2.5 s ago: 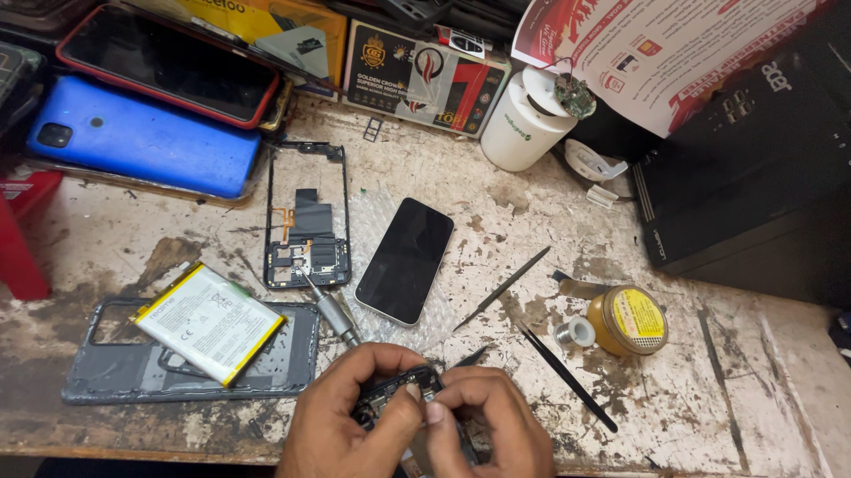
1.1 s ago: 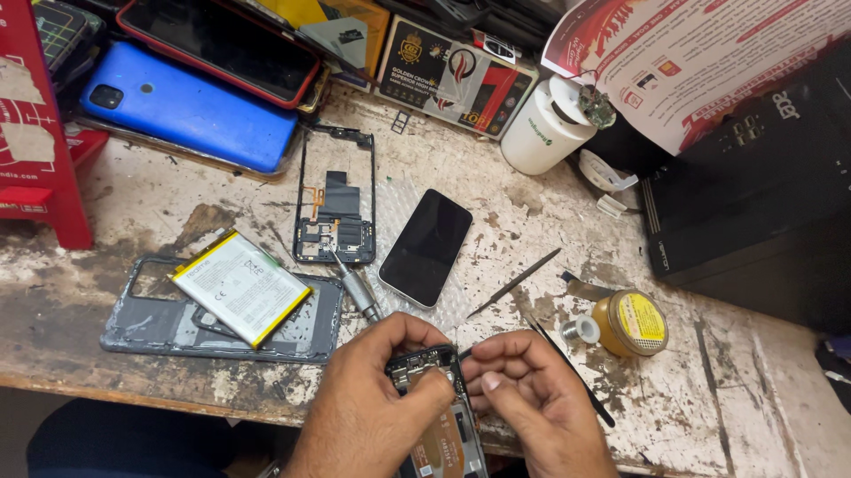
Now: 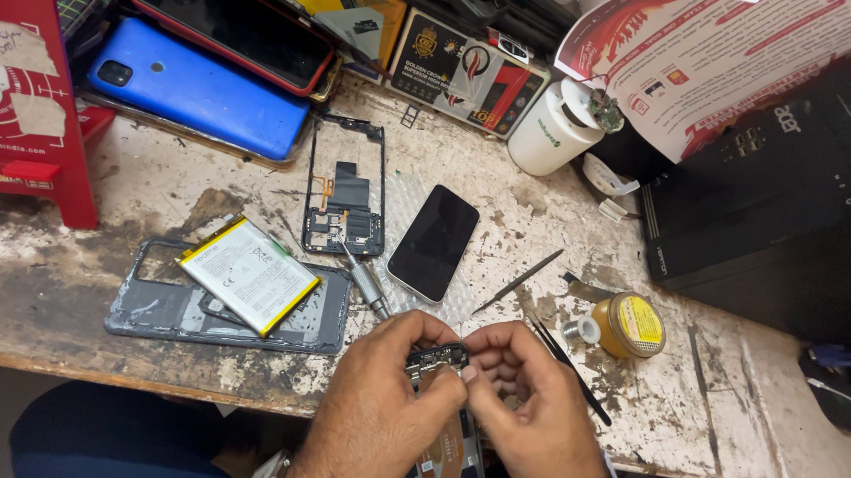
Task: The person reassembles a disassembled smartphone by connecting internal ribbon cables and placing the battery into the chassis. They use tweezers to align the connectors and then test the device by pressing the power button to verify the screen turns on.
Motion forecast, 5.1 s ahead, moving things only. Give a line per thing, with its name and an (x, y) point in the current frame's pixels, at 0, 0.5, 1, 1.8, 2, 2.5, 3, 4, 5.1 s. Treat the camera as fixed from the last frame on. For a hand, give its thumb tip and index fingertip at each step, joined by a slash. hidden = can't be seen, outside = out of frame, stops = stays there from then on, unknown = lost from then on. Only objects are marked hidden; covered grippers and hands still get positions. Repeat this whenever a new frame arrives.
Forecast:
open smartphone chassis: (444, 425) (445, 423) (444, 422) (447, 423) (451, 411) (439, 404) stops
left hand: (464, 374)/(444, 337) (471, 376)/(443, 338) (460, 372)/(444, 336) (458, 386)/(439, 351) (468, 370)/(460, 323) (456, 380)/(455, 339) (453, 375)/(459, 328) (452, 372)/(462, 328) (454, 372)/(454, 339)
right hand: (470, 378)/(471, 353) (476, 376)/(471, 349) (463, 369)/(475, 337) (474, 385)/(469, 339) (489, 365)/(493, 328) (497, 367)/(493, 323) (502, 368)/(492, 321) (503, 392)/(496, 361) (505, 390)/(496, 364)

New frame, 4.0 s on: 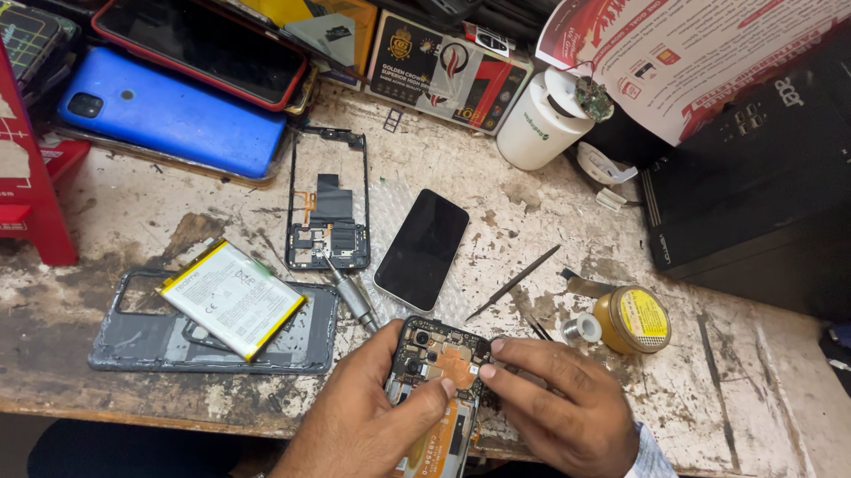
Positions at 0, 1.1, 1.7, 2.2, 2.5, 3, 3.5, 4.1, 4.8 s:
right hand: (499, 399)/(488, 370) (500, 398)/(487, 373) (508, 396)/(490, 376) (503, 395)/(488, 381) (507, 394)/(495, 378) (506, 399)/(479, 387) (495, 404)/(481, 387) (498, 406)/(480, 389) (496, 407)/(473, 396)

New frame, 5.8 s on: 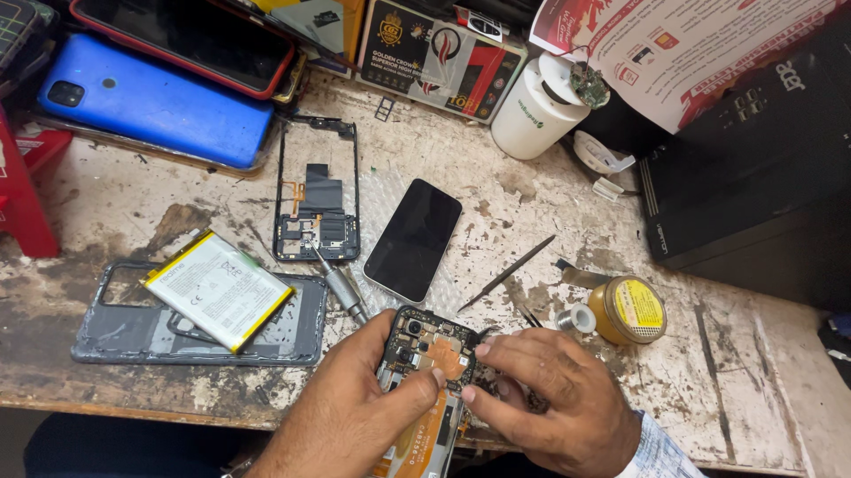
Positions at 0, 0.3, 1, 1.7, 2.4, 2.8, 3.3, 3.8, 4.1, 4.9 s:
open smartphone chassis: (415, 402) (420, 403) (418, 408) (434, 421) (443, 417) (443, 419) (444, 421) (448, 432) (450, 430) (451, 423)
black straight tweezers: (533, 320) (533, 320) (533, 320) (568, 369) (603, 419) (589, 409) (570, 388) (570, 391) (574, 395) (541, 423)
left hand: (435, 372)/(432, 334) (436, 378)/(434, 334) (431, 372)/(409, 320) (445, 382)/(465, 350) (458, 382)/(465, 359) (459, 385)/(468, 363) (464, 387)/(467, 365) (472, 420)/(456, 383) (474, 417)/(456, 379) (448, 393)/(451, 356)
right hand: (493, 395)/(471, 393) (505, 400)/(483, 382) (570, 348)/(576, 320) (589, 384)/(567, 358) (559, 412)/(559, 397) (547, 408)/(552, 397) (539, 388)/(536, 385) (541, 394)/(539, 390) (546, 397)/(542, 392) (483, 413)/(503, 384)

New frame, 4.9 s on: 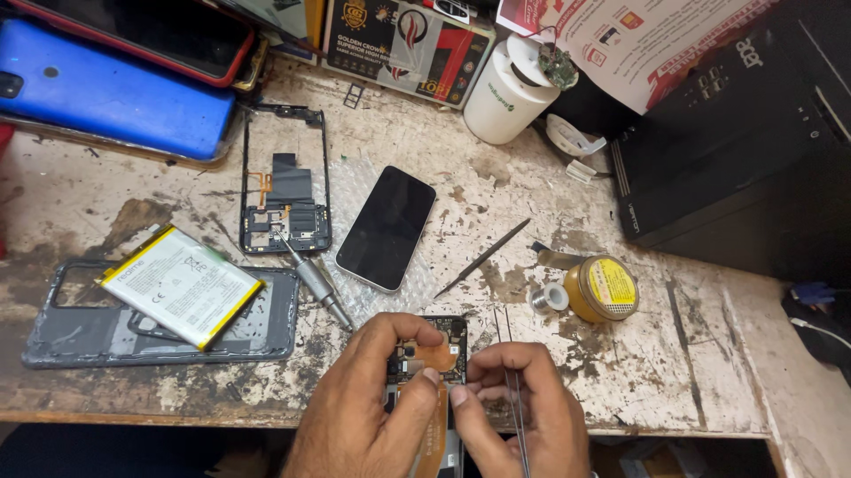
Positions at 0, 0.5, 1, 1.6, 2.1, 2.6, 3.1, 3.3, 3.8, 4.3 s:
black straight tweezers: (515, 398) (512, 396) (524, 387) (522, 375) (514, 368) (523, 379) (519, 379) (521, 376) (523, 384) (510, 393)
left hand: (422, 376)/(425, 338) (427, 382)/(428, 347) (428, 389)/(433, 359) (432, 389)/(436, 359) (428, 396)/(433, 367) (427, 389)/(424, 356) (438, 396)/(437, 359) (434, 395)/(434, 364) (430, 389)/(429, 350) (434, 391)/(433, 356)
right hand: (460, 393)/(479, 364) (463, 383)/(478, 366) (465, 390)/(494, 355) (465, 385)/(488, 353) (459, 380)/(478, 349) (467, 379)/(490, 352) (467, 384)/(481, 353) (468, 381)/(485, 354) (471, 380)/(488, 356) (460, 381)/(473, 358)

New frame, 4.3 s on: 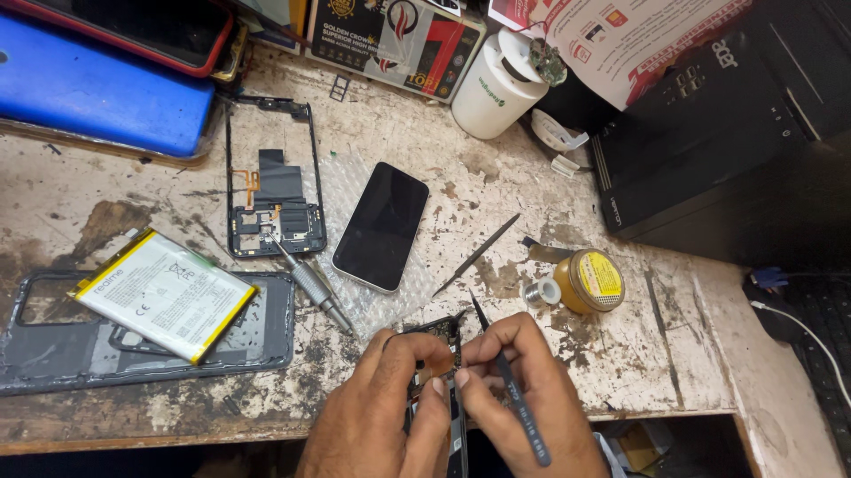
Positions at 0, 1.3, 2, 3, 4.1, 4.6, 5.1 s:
open smartphone chassis: (433, 405) (421, 392) (390, 385) (389, 385) (380, 387) (394, 376) (358, 385)
black straight tweezers: (513, 388) (519, 403) (471, 396) (479, 389) (502, 313) (494, 294) (494, 294)
left hand: (439, 389)/(435, 354) (412, 364)/(402, 326) (379, 354)/(359, 304) (378, 359)/(354, 305) (351, 369)/(326, 296) (364, 401)/(326, 280) (325, 428)/(252, 293)
right hand: (464, 378)/(476, 355) (476, 397)/(479, 380) (447, 441)/(443, 383) (436, 422)/(448, 367) (520, 312)/(500, 266) (448, 375)/(455, 321) (417, 381)/(428, 324)

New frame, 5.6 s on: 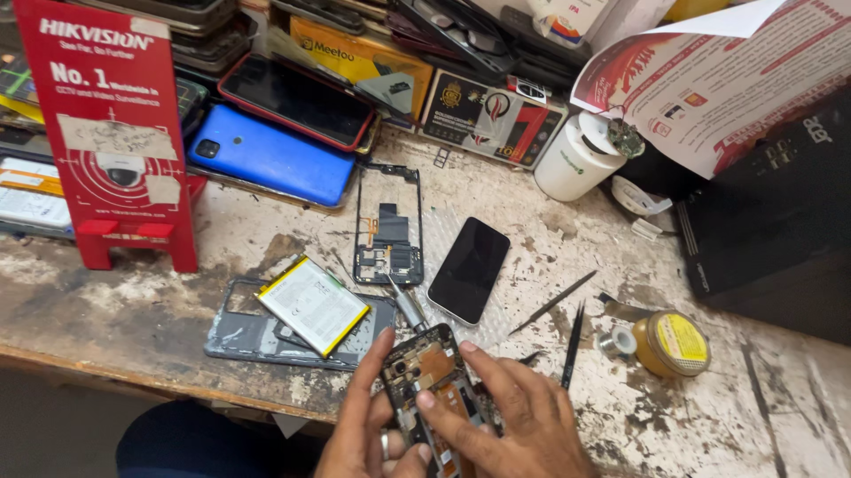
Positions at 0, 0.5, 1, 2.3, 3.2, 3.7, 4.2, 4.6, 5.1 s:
open smartphone chassis: (443, 414) (437, 411) (409, 415) (338, 395) (372, 398) (385, 403) (402, 406) (396, 411) (403, 410)
white phone battery with yellow edges: (312, 305) (312, 305) (312, 305) (426, 406) (397, 422) (406, 423) (422, 428) (415, 435) (415, 437)
left hand: (422, 444)/(383, 335) (412, 437)/(367, 329) (391, 440)/(336, 330) (314, 424)/(247, 324) (350, 431)/(283, 326) (356, 433)/(287, 334) (368, 445)/(302, 350) (375, 430)/(299, 339) (379, 429)/(314, 331)
right hand: (453, 451)/(424, 407) (496, 422)/(461, 382) (482, 404)/(455, 368) (437, 397)/(435, 332) (414, 403)/(418, 361) (414, 410)/(429, 379) (438, 423)/(449, 373) (436, 446)/(451, 383) (450, 460)/(467, 389)

